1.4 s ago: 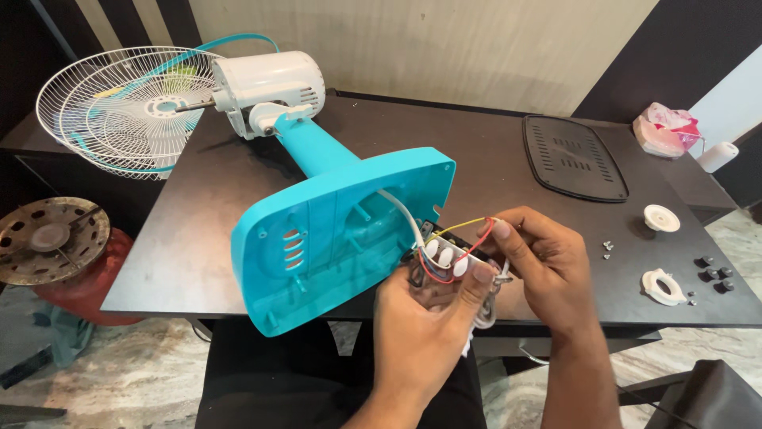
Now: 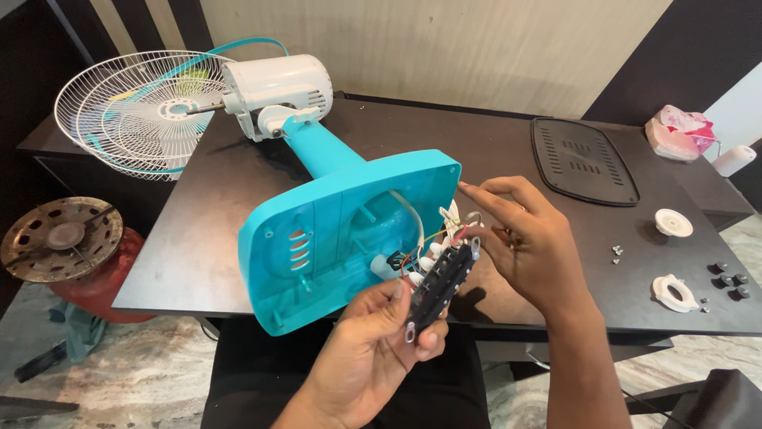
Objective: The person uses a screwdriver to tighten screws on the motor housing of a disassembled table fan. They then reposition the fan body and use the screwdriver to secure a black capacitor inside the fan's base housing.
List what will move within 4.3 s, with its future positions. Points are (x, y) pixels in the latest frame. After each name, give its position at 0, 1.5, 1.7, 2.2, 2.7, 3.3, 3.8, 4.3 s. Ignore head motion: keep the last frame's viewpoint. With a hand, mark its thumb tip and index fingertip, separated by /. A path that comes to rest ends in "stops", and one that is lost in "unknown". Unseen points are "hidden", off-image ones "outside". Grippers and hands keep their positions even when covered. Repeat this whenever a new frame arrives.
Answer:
black push-button switch block: (438, 286) (358, 272) (342, 271) (322, 275) (336, 267) (328, 267) (311, 268) (307, 264)
white cylindrical capacitor: (382, 267) (409, 257) (379, 218) (367, 211) stops
left hand: (402, 284)/(428, 306) (345, 277)/(358, 226) (339, 282)/(348, 233) (322, 296)/(315, 239) (310, 276)/(328, 249) (317, 308)/(292, 273) (254, 282)/(247, 239) (266, 285)/(255, 247)
right hand: (467, 230)/(459, 186) (407, 267)/(420, 253) (391, 244)/(406, 227) (400, 271)/(420, 243) (344, 283)/(349, 264) (340, 275)/(347, 263) (324, 268)/(326, 261) (319, 262)/(325, 255)

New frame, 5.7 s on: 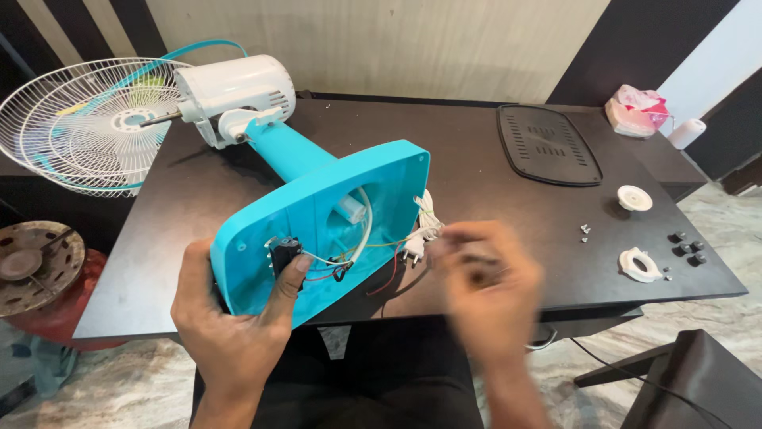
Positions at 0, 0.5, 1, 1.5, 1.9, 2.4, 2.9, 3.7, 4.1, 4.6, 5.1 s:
black push-button switch block: (285, 257) (285, 256) (284, 257) (284, 255) (280, 260) (279, 257) (273, 262) (273, 266) stops
yellow-handled screwdriver: hidden (626, 242) (599, 222) (546, 232) (451, 250) (400, 247) (367, 252) (357, 263) hidden hidden hidden
small silver screw: (585, 228) (585, 228) (576, 227) (547, 209) (379, 218) (310, 256) (275, 249) (263, 250) hidden hidden hidden
left hand: (306, 258)/(256, 244) (307, 254)/(250, 240) (308, 258)/(258, 247) (309, 259)/(261, 247) (307, 256)/(217, 215) (304, 249)/(245, 229) (302, 252)/(242, 234) (302, 254)/(247, 234) (300, 255)/(245, 237) (300, 257)/(247, 233) (303, 258)/(263, 237)
right hand: (440, 245)/(447, 232) (614, 240)/(618, 231) (579, 223)/(592, 221) (558, 191)/(558, 194) (395, 212)/(395, 194) (329, 251)/(332, 235) (300, 242)/(298, 235) (280, 243)/(296, 241) (283, 248)/(302, 235) (278, 243)/(289, 235) (290, 237)/(286, 233)

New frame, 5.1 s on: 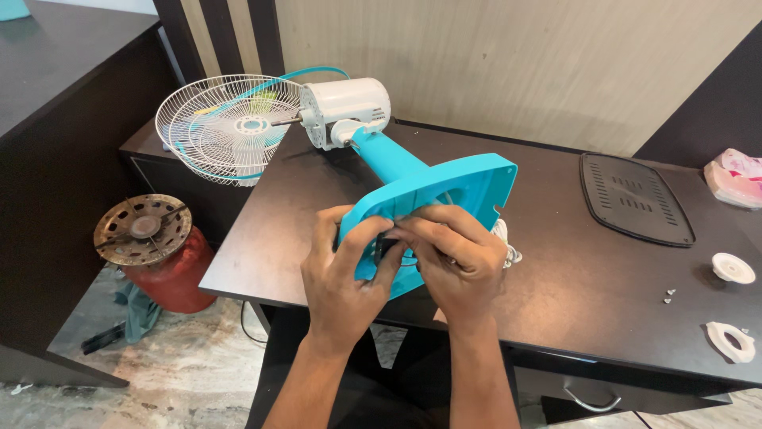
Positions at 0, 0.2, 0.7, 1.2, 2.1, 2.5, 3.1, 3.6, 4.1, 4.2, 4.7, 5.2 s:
right hand: (400, 224)/(401, 218) (398, 229)/(399, 220) (409, 227)/(412, 217) (405, 224)/(403, 219) (397, 226)/(400, 223) (396, 233)/(395, 224) (402, 232)/(397, 223) (393, 237)/(399, 217) stops

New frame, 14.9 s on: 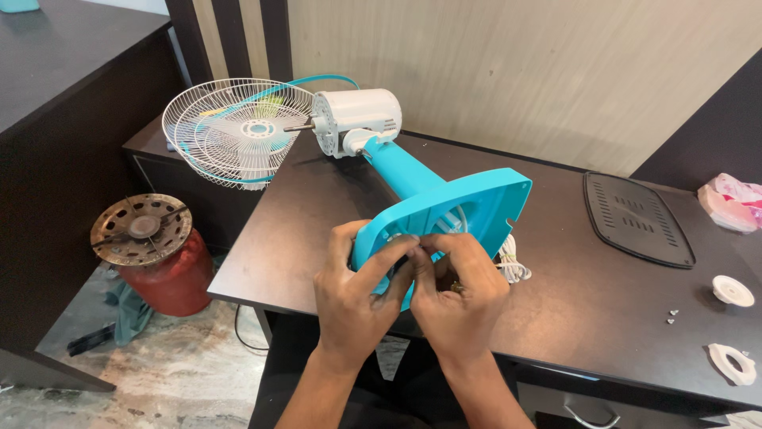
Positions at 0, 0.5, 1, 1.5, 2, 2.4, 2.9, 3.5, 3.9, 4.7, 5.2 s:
yellow-handled screwdriver: (456, 286) (451, 292) (447, 298) (471, 292) (509, 267) (535, 258) (599, 260) (497, 283) (486, 277) (481, 282) (466, 288)
left hand: (416, 259)/(412, 236) (412, 259)/(412, 228) (418, 252)/(420, 232) (417, 248)/(415, 234) (412, 246)/(410, 235) (412, 244)/(410, 233) (412, 244)/(409, 235) (412, 245)/(410, 233) (412, 245)/(410, 233) (411, 250)/(407, 233) (406, 249)/(405, 234)
right hand: (412, 244)/(423, 242) (415, 243)/(421, 234) (415, 242)/(422, 236) (415, 247)/(426, 224) (515, 243)/(511, 201) (565, 224)/(526, 210) (607, 244)/(572, 192) (469, 262)/(480, 257) (454, 259)/(464, 252) (454, 270)/(463, 260) (430, 293)/(463, 274)

